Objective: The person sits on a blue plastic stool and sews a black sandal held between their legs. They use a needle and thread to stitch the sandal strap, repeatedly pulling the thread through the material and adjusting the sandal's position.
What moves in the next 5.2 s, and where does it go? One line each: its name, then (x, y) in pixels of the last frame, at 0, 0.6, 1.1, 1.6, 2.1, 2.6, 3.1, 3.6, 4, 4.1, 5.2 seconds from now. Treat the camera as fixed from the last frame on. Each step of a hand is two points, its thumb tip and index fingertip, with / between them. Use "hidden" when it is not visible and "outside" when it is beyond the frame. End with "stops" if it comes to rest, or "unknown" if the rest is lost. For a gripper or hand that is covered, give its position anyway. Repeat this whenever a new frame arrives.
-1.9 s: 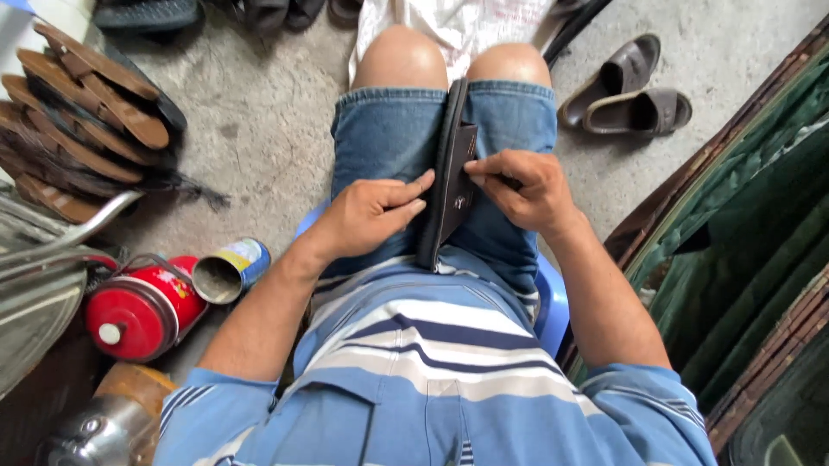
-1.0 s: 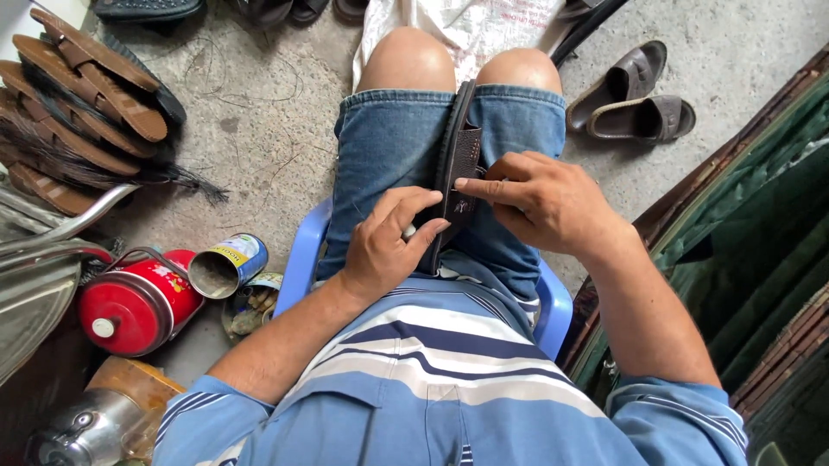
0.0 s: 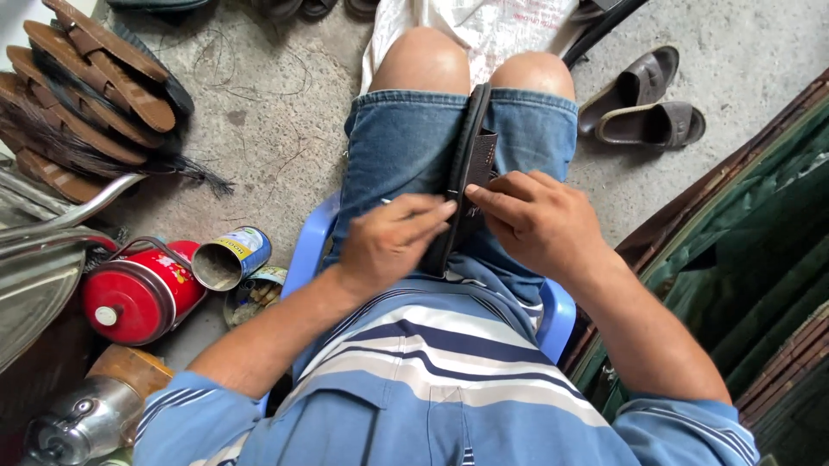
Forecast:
metal sewing needle (awl): (455, 193) (458, 192) (515, 181) hidden hidden hidden hidden hidden hidden hidden hidden
thin black thread: hidden (447, 195) (501, 184) (487, 188) (473, 193) (461, 197) hidden hidden hidden hidden (375, 207)
left hand: (445, 224)/(457, 209) (440, 196)/(449, 184) (461, 215)/(475, 173) (468, 194)/(473, 186) (451, 224)/(457, 217) (423, 206)/(432, 189) (439, 248)/(436, 183) (340, 131)/(371, 147) (457, 215)/(448, 191) (457, 214)/(450, 191) (462, 214)/(463, 192)
right hand: (490, 205)/(472, 195) (495, 208)/(468, 190) (556, 208)/(522, 172) (482, 198)/(472, 179) (472, 214)/(478, 208) (513, 192)/(498, 173) (505, 177)/(494, 170) (521, 218)/(530, 139) (498, 194)/(472, 184) (504, 193)/(473, 183) (486, 190)/(474, 185)

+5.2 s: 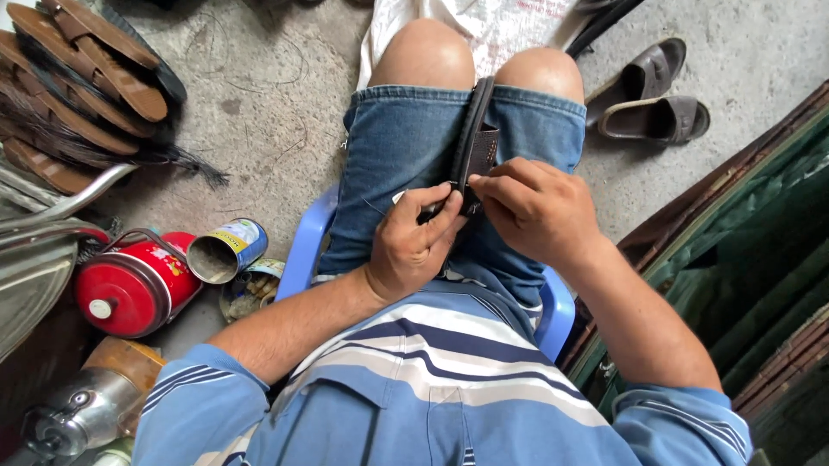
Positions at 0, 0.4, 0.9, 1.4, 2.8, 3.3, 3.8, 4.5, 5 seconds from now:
black sandal: (471, 168) (472, 178) (473, 175) (473, 179) (467, 177) (465, 187) (473, 182) (484, 174) (481, 171)
metal sewing needle (awl): hidden (461, 187) hidden hidden (472, 211) (489, 193) (509, 171) (515, 165) hidden
thin black thread: (373, 207) (409, 206) (455, 205) (503, 203) hidden (442, 197) hidden hidden hidden
left hand: (462, 215)/(463, 193) (389, 226)/(391, 217) (443, 208)/(473, 176) (486, 220)/(486, 168) (450, 223)/(457, 215) (427, 215)/(433, 162) (401, 263)/(422, 267) (337, 122)/(335, 99) (466, 203)/(467, 178)
right hand: (487, 191)/(475, 186) (491, 199)/(481, 190) (487, 205)/(471, 187) (557, 216)/(524, 173) (481, 207)/(477, 191) (749, 131)/(710, 117) (508, 168)/(505, 167) (558, 187)/(526, 160) (523, 186)/(485, 169)

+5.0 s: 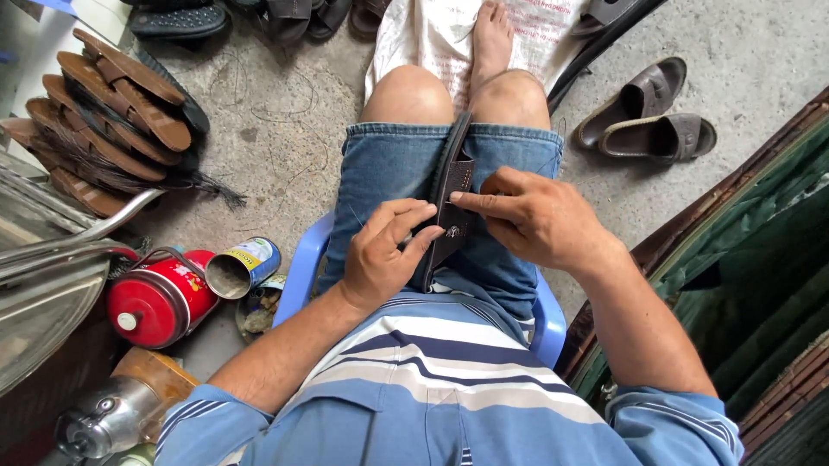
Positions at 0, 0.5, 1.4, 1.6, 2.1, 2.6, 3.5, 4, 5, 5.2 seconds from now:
metal sewing needle (awl): hidden hidden (434, 198) (448, 198) (483, 196) hidden hidden (450, 226) (462, 178) (461, 178)
thin black thread: hidden hidden (423, 205) (436, 204) (470, 202) (464, 199) (458, 194) hidden hidden hidden
left hand: (438, 229)/(436, 207) (446, 233)/(447, 210) (412, 205)/(408, 180) (425, 221)/(442, 183) (454, 226)/(461, 179) (441, 195)/(448, 185) (436, 199)/(439, 189) (428, 228)/(432, 221) (406, 243)/(423, 206) (414, 215)/(422, 191)
right hand: (490, 214)/(452, 198) (476, 210)/(457, 201) (463, 211)/(448, 198) (466, 212)/(448, 196) (533, 219)/(497, 193) (484, 182)/(479, 169) (461, 204)/(455, 171) (454, 219)/(455, 208) (459, 175)/(454, 167) (455, 179)/(455, 168)

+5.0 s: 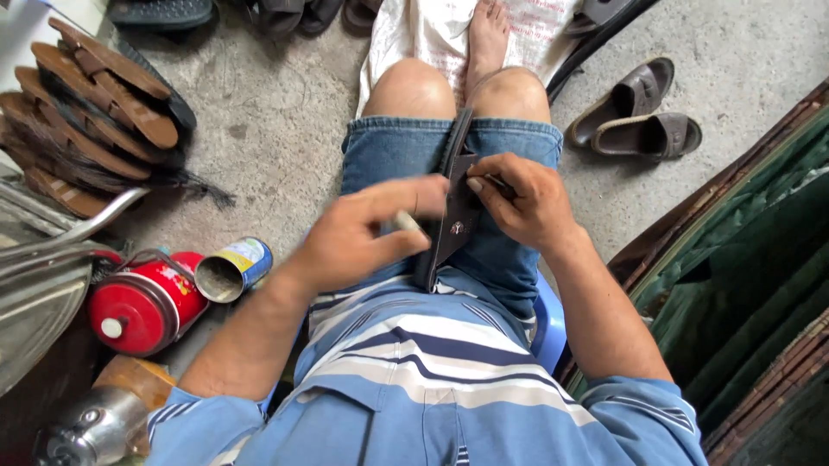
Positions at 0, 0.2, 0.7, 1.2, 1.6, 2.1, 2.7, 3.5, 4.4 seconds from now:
metal sewing needle (awl): (477, 177) (475, 177) (462, 194) hidden hidden hidden (447, 192) (445, 190) hidden
left hand: (430, 244)/(444, 205) (428, 214)/(436, 190) (354, 145)/(356, 124) (446, 218)/(442, 195) (450, 219)/(450, 198) (443, 219)/(449, 203) (427, 197)/(425, 173) (431, 204)/(442, 157) (472, 211)/(481, 188)
right hand: (473, 174)/(469, 166) (469, 178)/(470, 167) (499, 203)/(475, 192) (495, 199)/(462, 186) (495, 207)/(462, 191) (479, 203)/(464, 195) (475, 208)/(462, 196) (478, 208)/(460, 192) (532, 211)/(500, 184)

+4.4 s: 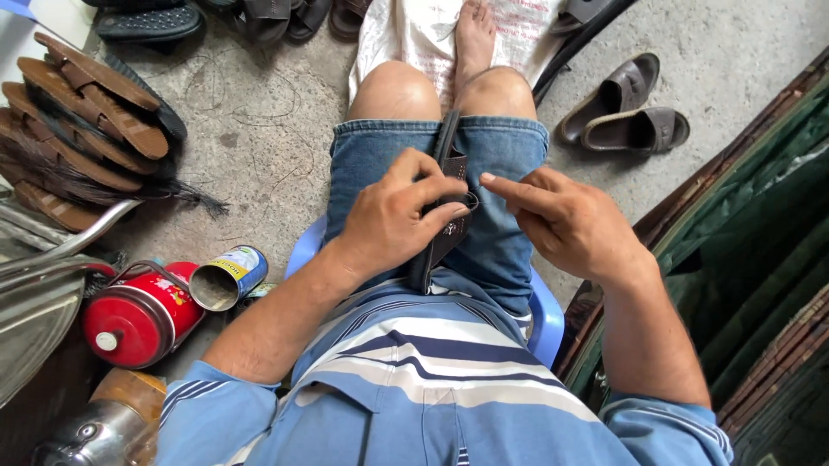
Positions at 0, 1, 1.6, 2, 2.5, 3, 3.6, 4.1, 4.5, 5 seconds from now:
metal sewing needle (awl): hidden (717, 103) (469, 178) (467, 188) hidden hidden hidden (436, 187) hidden hidden
left hand: (460, 211)/(468, 187) (427, 227)/(424, 215) (401, 227)/(427, 204) (403, 207)/(424, 180) (442, 216)/(430, 182) (434, 214)/(430, 190) (442, 218)/(441, 190) (428, 221)/(438, 209) (419, 205)/(452, 173) (469, 209)/(467, 170)
right hand: (520, 209)/(487, 183) (656, 106)/(653, 110) (472, 172)/(465, 171) (467, 189)/(465, 183) (483, 189)/(450, 176) (482, 193)/(446, 179) (462, 190)/(451, 182) (467, 200)/(452, 190) (467, 204)/(449, 188) (531, 199)/(496, 167)

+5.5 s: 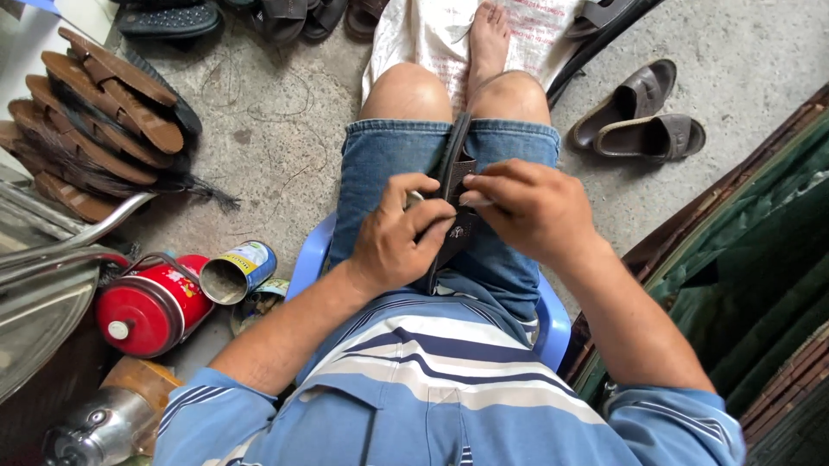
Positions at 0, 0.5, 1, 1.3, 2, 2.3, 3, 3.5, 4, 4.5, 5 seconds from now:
metal sewing needle (awl): hidden hidden (480, 171) (479, 170) hidden hidden hidden (456, 184) (489, 177) (521, 170) hidden
thin black thread: hidden (526, 163) hidden hidden hidden hidden hidden (437, 200) (472, 188) (503, 177) hidden
left hand: (446, 222)/(450, 213) (441, 222)/(445, 212) (411, 233)/(428, 241) (428, 225)/(426, 165) (380, 166)/(391, 150) (442, 214)/(437, 187) (455, 217)/(458, 191) (411, 220)/(421, 217) (429, 209)/(479, 175) (470, 214)/(480, 160) (469, 185)/(476, 174)
right hand: (467, 195)/(470, 187) (654, 132)/(637, 119) (480, 175)/(479, 168) (481, 169)/(475, 164) (489, 193)/(460, 182) (491, 194)/(456, 178) (472, 188)/(466, 182) (486, 194)/(474, 190) (496, 204)/(475, 188) (564, 198)/(534, 161) (498, 212)/(496, 158)

